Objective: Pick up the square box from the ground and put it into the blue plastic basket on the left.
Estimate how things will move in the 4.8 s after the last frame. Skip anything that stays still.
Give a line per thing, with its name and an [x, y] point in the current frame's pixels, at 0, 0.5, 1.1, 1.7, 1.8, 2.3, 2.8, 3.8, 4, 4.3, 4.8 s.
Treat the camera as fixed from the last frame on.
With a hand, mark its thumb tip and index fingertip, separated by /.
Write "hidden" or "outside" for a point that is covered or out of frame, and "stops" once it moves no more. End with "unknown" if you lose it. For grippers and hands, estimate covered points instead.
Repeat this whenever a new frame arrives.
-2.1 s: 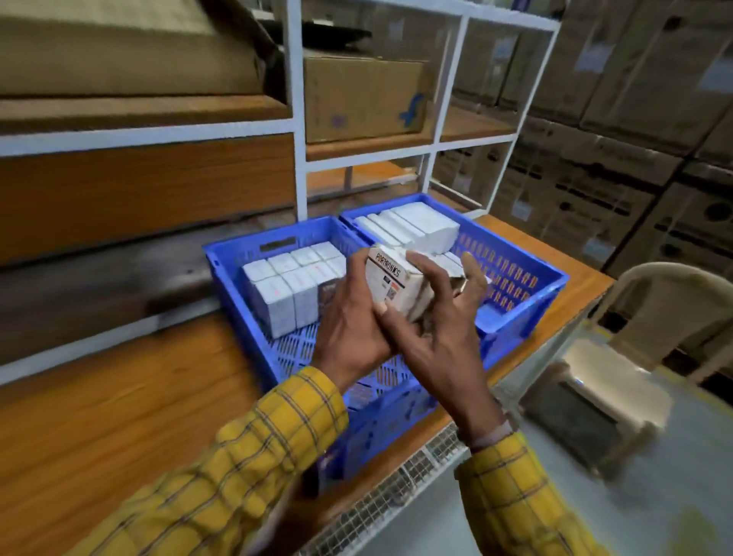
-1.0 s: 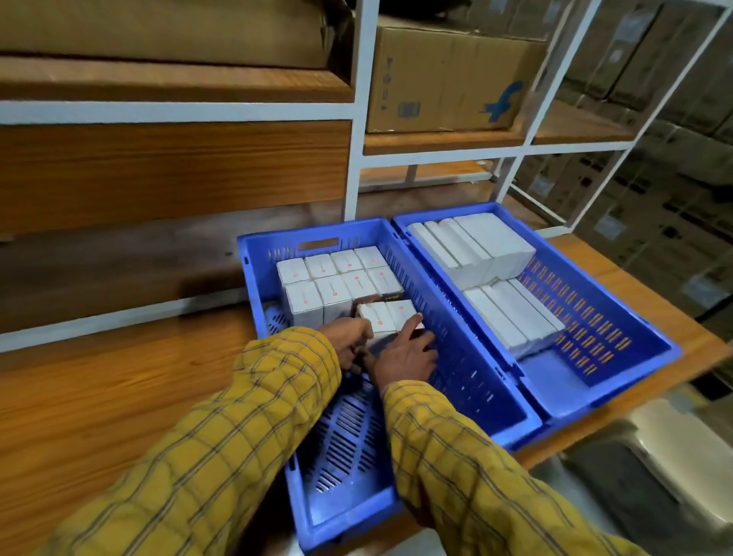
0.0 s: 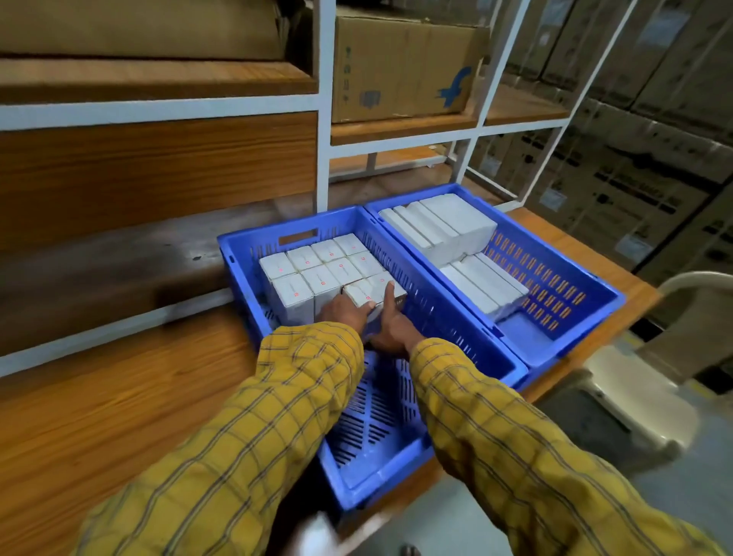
left hand: [373, 304]/[350, 318] [476, 366]/[467, 362] outside outside outside outside outside outside outside outside outside
right hand: [361, 338]/[395, 281] [461, 390]/[484, 325] outside outside outside outside outside outside outside outside outside

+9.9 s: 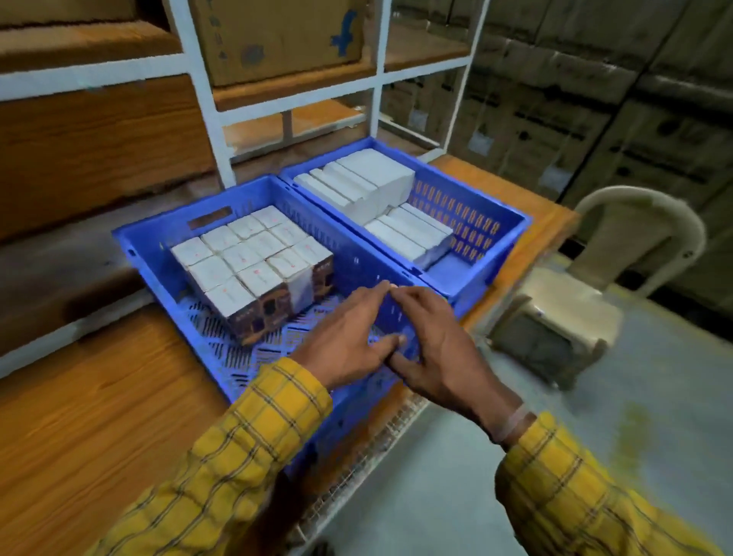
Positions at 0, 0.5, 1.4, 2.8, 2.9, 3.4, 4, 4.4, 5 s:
left hand: [400, 334]/[390, 279] outside outside outside outside outside outside outside outside
right hand: [389, 350]/[391, 291] outside outside outside outside outside outside outside outside

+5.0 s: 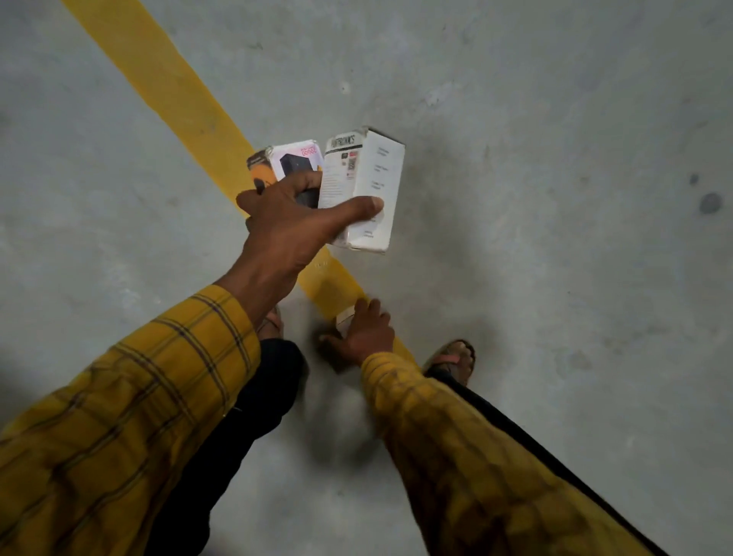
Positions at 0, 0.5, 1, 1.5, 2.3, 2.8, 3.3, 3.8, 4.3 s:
white and brown 65W charger box: [286, 174] [223, 210] hidden hidden hidden hidden hidden hidden hidden
white and brown 65W charger box: [363, 190] [291, 200] hidden hidden hidden hidden hidden hidden hidden
white and brown 65W charger box: [348, 322] [377, 272] hidden hidden hidden hidden hidden hidden hidden
left hand: [384, 192]/[352, 179] [317, 216]/[287, 203] unknown
right hand: [327, 337]/[363, 307] [403, 255]/[401, 256] unknown

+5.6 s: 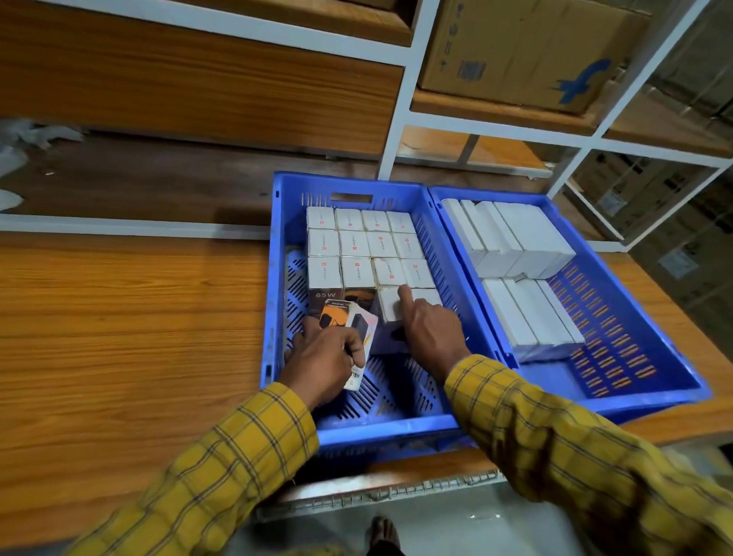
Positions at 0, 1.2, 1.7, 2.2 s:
white and brown 65W charger box: [347, 336] [356, 308] [360, 314] [370, 328]
white and brown 65W charger box: [393, 314] [414, 301] stops
left hand: [340, 355]/[361, 361] [357, 309]/[363, 323] [360, 310]/[342, 303] [379, 277]/[363, 246]
right hand: [410, 320]/[404, 283] [357, 323]/[367, 294] [386, 327]/[374, 298] [385, 279]/[393, 249]

